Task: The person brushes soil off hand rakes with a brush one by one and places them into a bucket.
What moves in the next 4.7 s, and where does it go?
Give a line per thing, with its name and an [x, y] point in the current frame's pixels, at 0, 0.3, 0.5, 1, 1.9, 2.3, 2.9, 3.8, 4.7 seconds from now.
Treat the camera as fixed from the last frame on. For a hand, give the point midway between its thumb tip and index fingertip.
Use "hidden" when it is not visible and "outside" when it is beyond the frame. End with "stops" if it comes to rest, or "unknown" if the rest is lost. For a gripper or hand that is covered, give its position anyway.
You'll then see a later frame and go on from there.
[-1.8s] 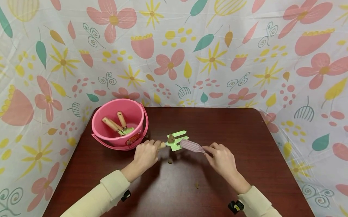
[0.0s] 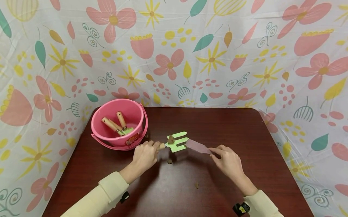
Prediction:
pink scrub brush: [201, 148] [202, 147] [203, 144] [199, 145] [196, 148] [197, 147] [198, 143] [196, 145] [201, 139]
right hand: [215, 153] [215, 152] [217, 150] [213, 151] [209, 154] [210, 153] [210, 149] [210, 150] [213, 145]

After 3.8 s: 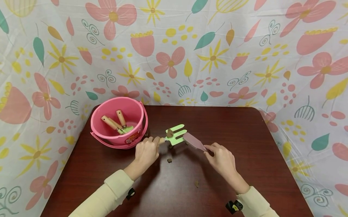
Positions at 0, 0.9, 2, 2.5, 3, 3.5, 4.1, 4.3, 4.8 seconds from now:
green hand rake with wooden handle: [170, 137] [171, 137] [170, 135] [169, 134] [171, 137] [178, 140] [182, 143] stops
pink scrub brush: [197, 144] [201, 138] [194, 146] [196, 144] [196, 140] [187, 141] [185, 141] [187, 141] [189, 143]
left hand: [162, 143] [164, 143] [164, 140] [162, 140] [164, 142] [170, 145] [173, 147] stops
right hand: [210, 150] [213, 145] [206, 152] [209, 150] [208, 145] [200, 145] [199, 145] [201, 145] [203, 146]

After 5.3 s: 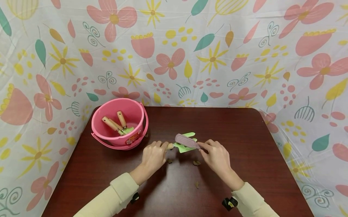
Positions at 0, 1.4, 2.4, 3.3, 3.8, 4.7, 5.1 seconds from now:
pink scrub brush: [190, 143] [188, 144] [193, 144] [193, 137] [190, 141] [194, 137] [191, 136]

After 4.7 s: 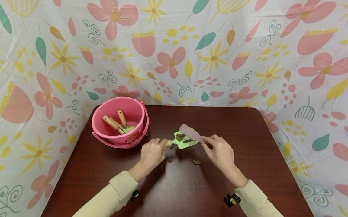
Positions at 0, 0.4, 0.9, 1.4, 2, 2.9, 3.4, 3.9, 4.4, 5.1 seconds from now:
green hand rake with wooden handle: [178, 141] [180, 143] [179, 141] [174, 139] [171, 136] [175, 139] [172, 140] [170, 139] [168, 140] [167, 141]
pink scrub brush: [195, 136] [192, 135] [190, 139] [191, 142] [195, 143] [186, 143] [192, 141] [199, 142] [202, 141] [204, 141]
left hand: [170, 145] [172, 146] [171, 144] [167, 142] [164, 141] [167, 143] [165, 143] [163, 144] [162, 145] [161, 147]
right hand: [208, 141] [206, 140] [203, 144] [205, 147] [210, 148] [201, 146] [206, 146] [212, 147] [215, 147] [217, 147]

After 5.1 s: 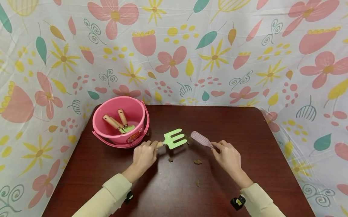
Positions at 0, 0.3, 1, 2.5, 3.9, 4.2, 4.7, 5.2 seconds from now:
green hand rake with wooden handle: [168, 141] [167, 142] [169, 142] [178, 141] [181, 144] stops
pink scrub brush: [205, 141] [206, 140] [208, 139] [191, 139] [193, 136] [194, 134] [199, 129] [203, 127]
left hand: [162, 146] [160, 146] [167, 148] [182, 152] [185, 155] stops
right hand: [218, 146] [219, 146] [220, 144] [204, 144] [206, 140] [207, 138] [212, 134] [215, 133]

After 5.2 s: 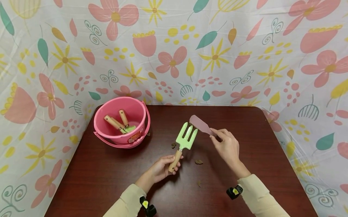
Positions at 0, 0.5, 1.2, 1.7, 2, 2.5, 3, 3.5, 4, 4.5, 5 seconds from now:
green hand rake with wooden handle: [182, 145] [180, 142] [182, 143] [182, 143] [182, 145] [177, 144] [175, 142] [173, 138] [171, 135] [159, 126] [144, 118]
pink scrub brush: [203, 127] [193, 139] [191, 138] [195, 134] [199, 130] [205, 129] [209, 132] [210, 133] [213, 136] stops
left hand: [185, 157] [183, 153] [185, 154] [185, 155] [185, 157] [180, 155] [176, 152] [171, 147] [165, 140] [153, 128] [139, 121]
right hand: [216, 133] [207, 143] [205, 143] [208, 138] [212, 135] [218, 135] [221, 137] [223, 138] [225, 141] stops

